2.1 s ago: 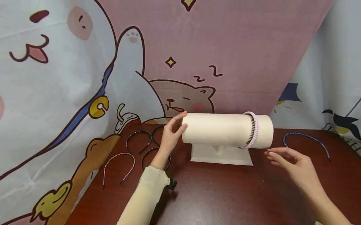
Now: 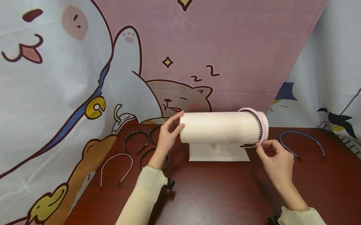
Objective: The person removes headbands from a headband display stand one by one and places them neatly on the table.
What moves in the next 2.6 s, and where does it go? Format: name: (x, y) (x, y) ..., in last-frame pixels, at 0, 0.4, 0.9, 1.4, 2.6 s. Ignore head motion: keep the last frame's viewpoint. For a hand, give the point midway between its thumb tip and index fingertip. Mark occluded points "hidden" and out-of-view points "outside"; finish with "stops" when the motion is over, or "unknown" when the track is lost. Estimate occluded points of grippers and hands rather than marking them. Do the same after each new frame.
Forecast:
pink toothed headband: (262, 124) (276, 122) (291, 121) (291, 129) (282, 140)
right hand: (264, 145) (279, 144) (295, 144) (304, 150) (313, 161)

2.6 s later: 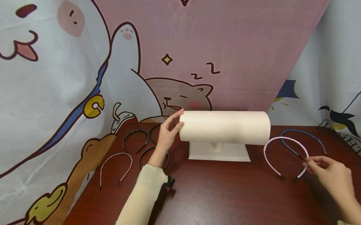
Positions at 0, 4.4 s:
pink toothed headband: (284, 139) (275, 150)

